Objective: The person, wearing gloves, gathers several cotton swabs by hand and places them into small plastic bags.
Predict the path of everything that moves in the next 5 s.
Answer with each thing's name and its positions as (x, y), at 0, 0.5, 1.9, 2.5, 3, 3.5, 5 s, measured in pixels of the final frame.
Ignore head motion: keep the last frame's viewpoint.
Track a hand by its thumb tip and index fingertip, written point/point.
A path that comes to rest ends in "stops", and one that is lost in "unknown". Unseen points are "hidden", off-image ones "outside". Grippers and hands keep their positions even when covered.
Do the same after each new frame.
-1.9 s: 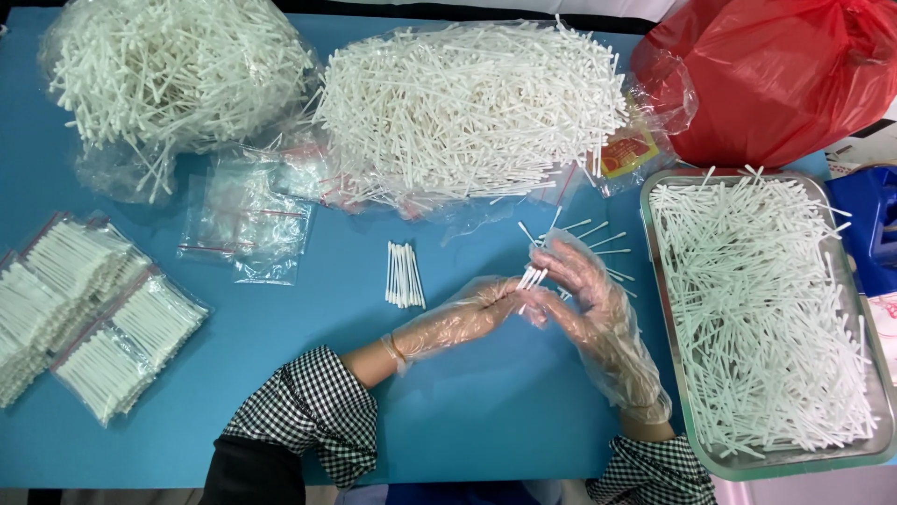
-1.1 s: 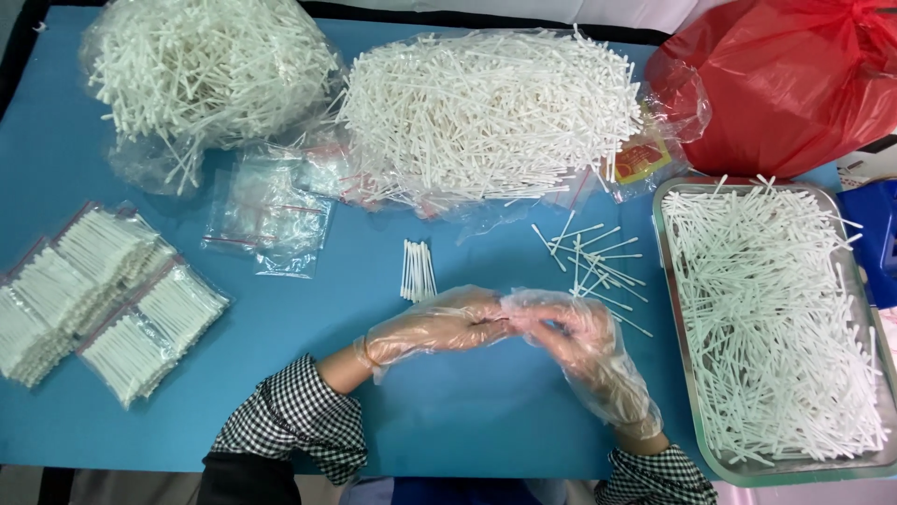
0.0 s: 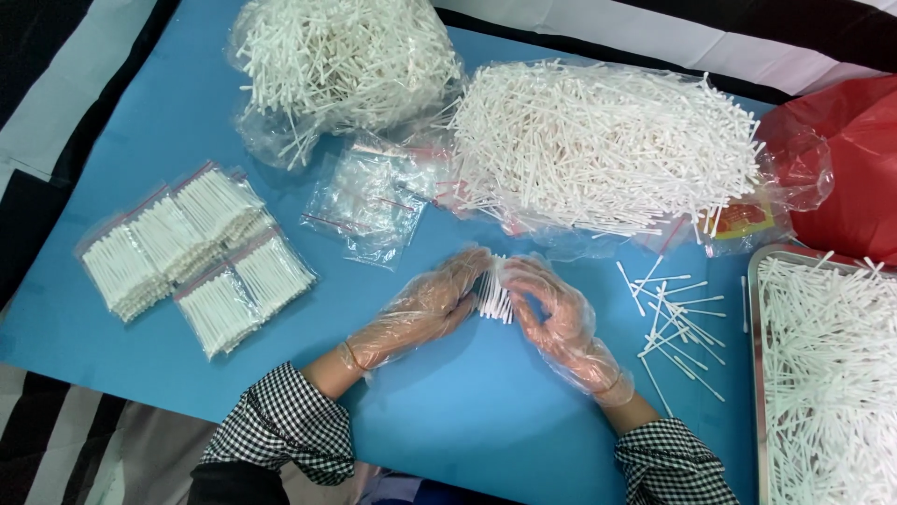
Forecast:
small clear zip bag: hidden (369, 221) (372, 221) (382, 201) (399, 209) (421, 251) (477, 292)
left hand: (472, 296)/(493, 257) (369, 239)/(353, 209) (382, 247)/(351, 206) (392, 232)/(364, 178) (387, 208)/(383, 215) (437, 299)/(451, 234) (493, 351)/(489, 255)
right hand: (509, 294)/(501, 282) (400, 244)/(402, 235) (389, 272)/(382, 242) (423, 218)/(422, 213) (417, 230)/(437, 167) (441, 263)/(443, 201) (485, 298)/(479, 241)

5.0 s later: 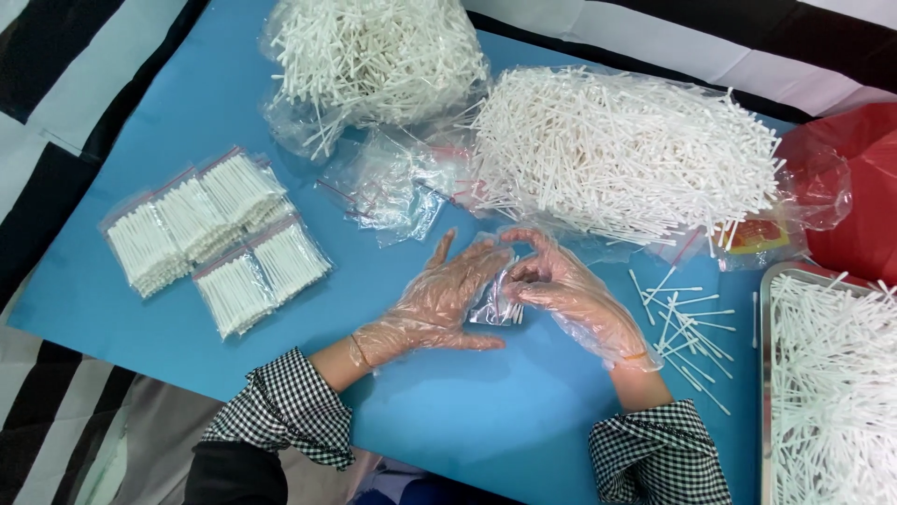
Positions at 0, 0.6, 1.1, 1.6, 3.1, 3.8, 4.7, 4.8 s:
bundle of aligned cotton swabs: (510, 306) (510, 306) (510, 306) (510, 306) (513, 329) hidden (502, 316) (521, 296)
small clear zip bag: (495, 289) (516, 284) (514, 287) (502, 280) (445, 270) stops
left hand: (506, 348)/(508, 253) (528, 327)/(534, 250) (526, 321)/(534, 255) (508, 292)/(515, 269) (516, 356)/(506, 334) (506, 300)/(508, 309) (509, 352)/(517, 280) (503, 345)/(501, 269)
right hand: (502, 295)/(498, 240) (532, 286)/(530, 231) (523, 284)/(536, 228) (517, 278)/(525, 238) (545, 360)/(550, 363) (476, 345)/(471, 310) (513, 313)/(515, 314) (529, 313)/(534, 305)

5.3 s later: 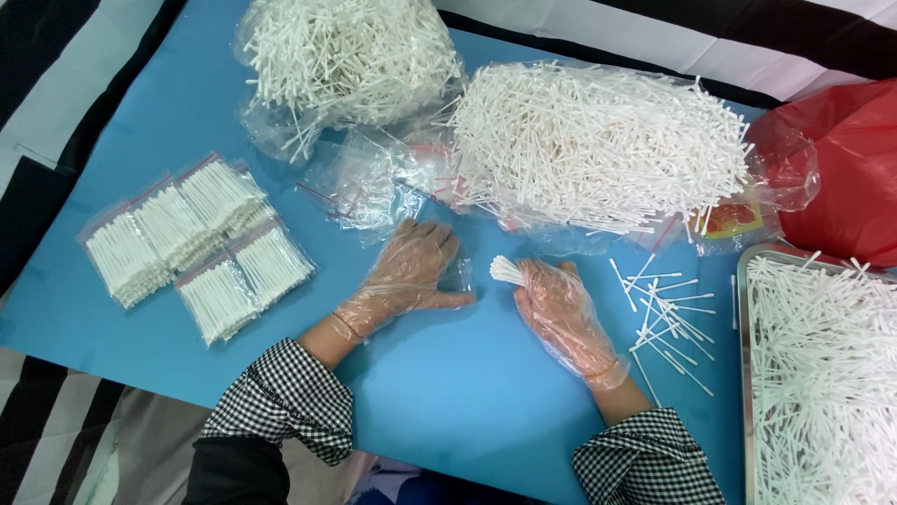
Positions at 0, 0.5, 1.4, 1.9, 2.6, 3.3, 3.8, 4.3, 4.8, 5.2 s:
bundle of aligned cotton swabs: (513, 274) (512, 274) (502, 297) (491, 293) (501, 281) (491, 292) (489, 293) (493, 300) stops
small clear zip bag: (440, 275) (452, 279) (485, 295) (489, 293) (501, 278) (491, 287) (489, 289) (493, 294) stops
left hand: (476, 304)/(453, 247) (477, 311)/(461, 257) (497, 323)/(509, 262) (503, 315)/(484, 243) (493, 261)/(496, 246) (489, 255)/(492, 253) (482, 260)/(485, 258) (490, 275)/(490, 269) (524, 281)/(513, 293) (534, 315)/(520, 307)
right hand: (517, 291)/(522, 282) (518, 290)/(521, 282) (500, 311)/(508, 272) (479, 310)/(501, 251) (528, 266)/(522, 266) (509, 281)/(510, 267) (512, 283)/(506, 269) (513, 282)/(513, 270) (502, 291)/(504, 269) (514, 293)/(515, 278)

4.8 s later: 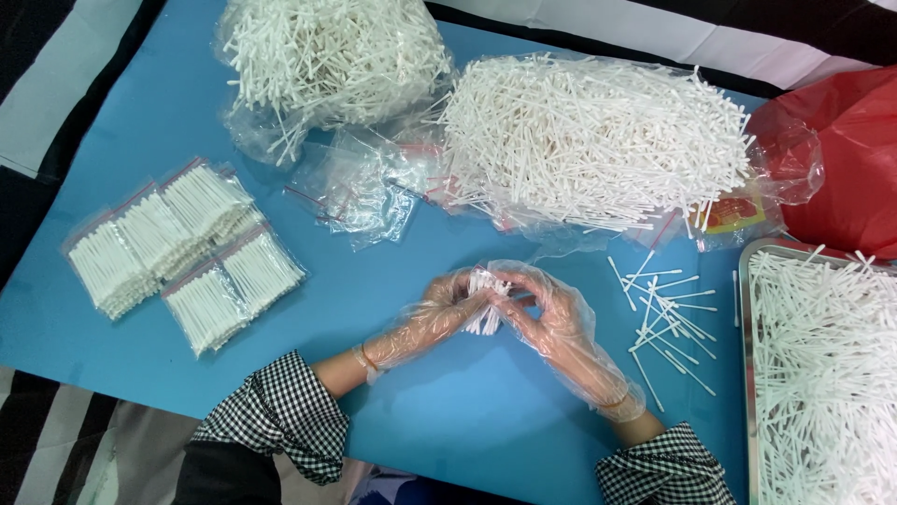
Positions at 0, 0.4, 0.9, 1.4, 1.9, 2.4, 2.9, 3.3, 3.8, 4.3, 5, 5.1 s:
bundle of aligned cotton swabs: (485, 303) (490, 307) (500, 310) (499, 308) (501, 311) (493, 304) (491, 310) (496, 306) (492, 316) (492, 330) (501, 314) (503, 316)
small clear zip bag: (485, 300) (490, 302) (500, 307) (499, 305) (501, 308) (493, 300) (491, 306) (496, 303) (492, 313) (492, 327) (501, 312) (503, 313)
left hand: (516, 285)/(505, 297) (527, 321)/(513, 312) (509, 289)/(511, 312) (512, 296)/(508, 319) (517, 308)/(500, 326) (500, 302)/(493, 302) (508, 306)/(503, 297) (499, 295)/(494, 283) (492, 278)/(488, 284) (496, 289)/(491, 297) stops
right hand: (494, 296)/(495, 272) (507, 296)/(508, 281) (506, 299)/(500, 277) (498, 313)/(496, 286) (500, 310)/(501, 285) (514, 290)/(515, 272) (511, 304)/(509, 295) (522, 292)/(528, 265) (510, 293)/(524, 270) (497, 292)/(506, 271) (509, 294)/(514, 280) (504, 291)/(510, 280)

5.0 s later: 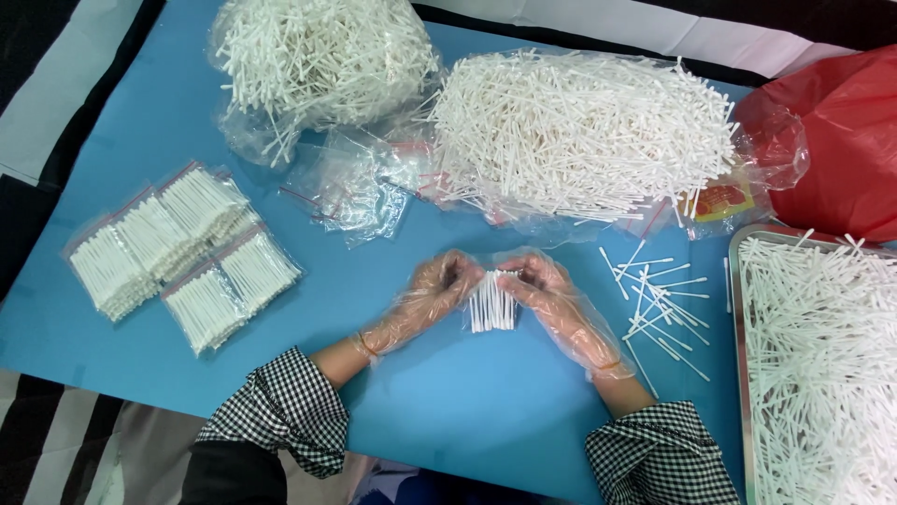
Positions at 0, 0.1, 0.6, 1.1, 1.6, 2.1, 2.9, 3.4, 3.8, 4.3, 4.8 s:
bundle of aligned cotton swabs: (492, 302) (493, 302) (486, 292) (488, 299) (491, 291) (487, 289) (353, 319) (229, 277) (247, 268) stops
small clear zip bag: (492, 299) (493, 299) (486, 289) (488, 295) (491, 289) (487, 286) (352, 315) (228, 274) (247, 266) stops
left hand: (485, 272)/(476, 278) (487, 275)/(479, 278) (491, 281)/(481, 277) (495, 286)/(487, 281) (485, 286)/(472, 287) (481, 287)/(472, 286) (319, 330)/(310, 349) (190, 298)/(153, 269) (218, 286)/(200, 267) (268, 330)/(257, 312) (308, 363)/(301, 329)
right hand: (498, 280)/(503, 268) (492, 276)/(497, 266) (490, 280)/(488, 282) (467, 277)/(469, 290) (475, 294)/(482, 295) (466, 298)/(471, 297) (316, 336)/(320, 340) (212, 281)/(226, 257) (222, 263)/(228, 241) (257, 285)/(257, 280) (334, 330)/(306, 306)

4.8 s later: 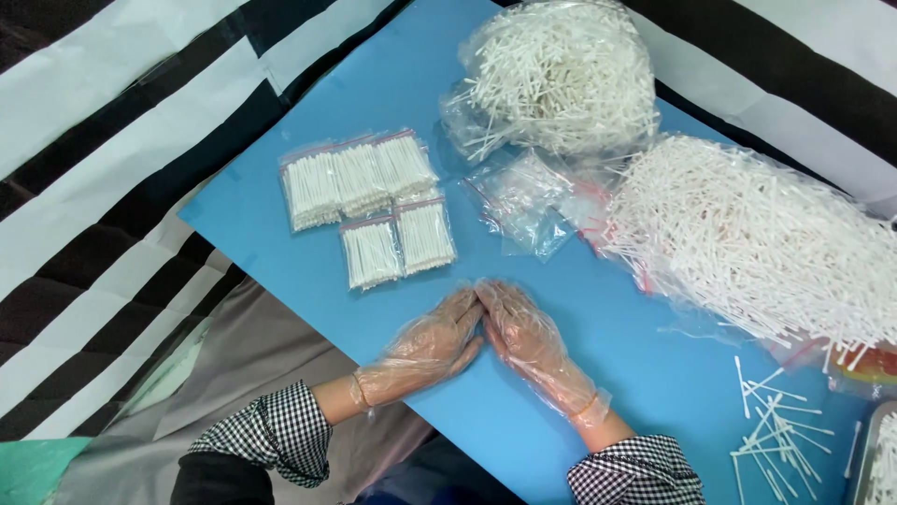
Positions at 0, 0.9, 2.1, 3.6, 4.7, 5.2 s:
handful of loose cotton swabs: (776, 428) (776, 428) (782, 409) (740, 390) (672, 347) (689, 377)
left hand: (488, 342)/(487, 308) (725, 431)/(773, 380) (822, 454)/(823, 386) (741, 400)/(737, 386) (660, 348)/(658, 344) (641, 358)/(638, 359)
right hand: (488, 320)/(478, 289) (728, 419)/(802, 406) (844, 456)/(895, 422) (775, 414)/(835, 402) (775, 405)/(799, 387) (752, 382)/(768, 366)

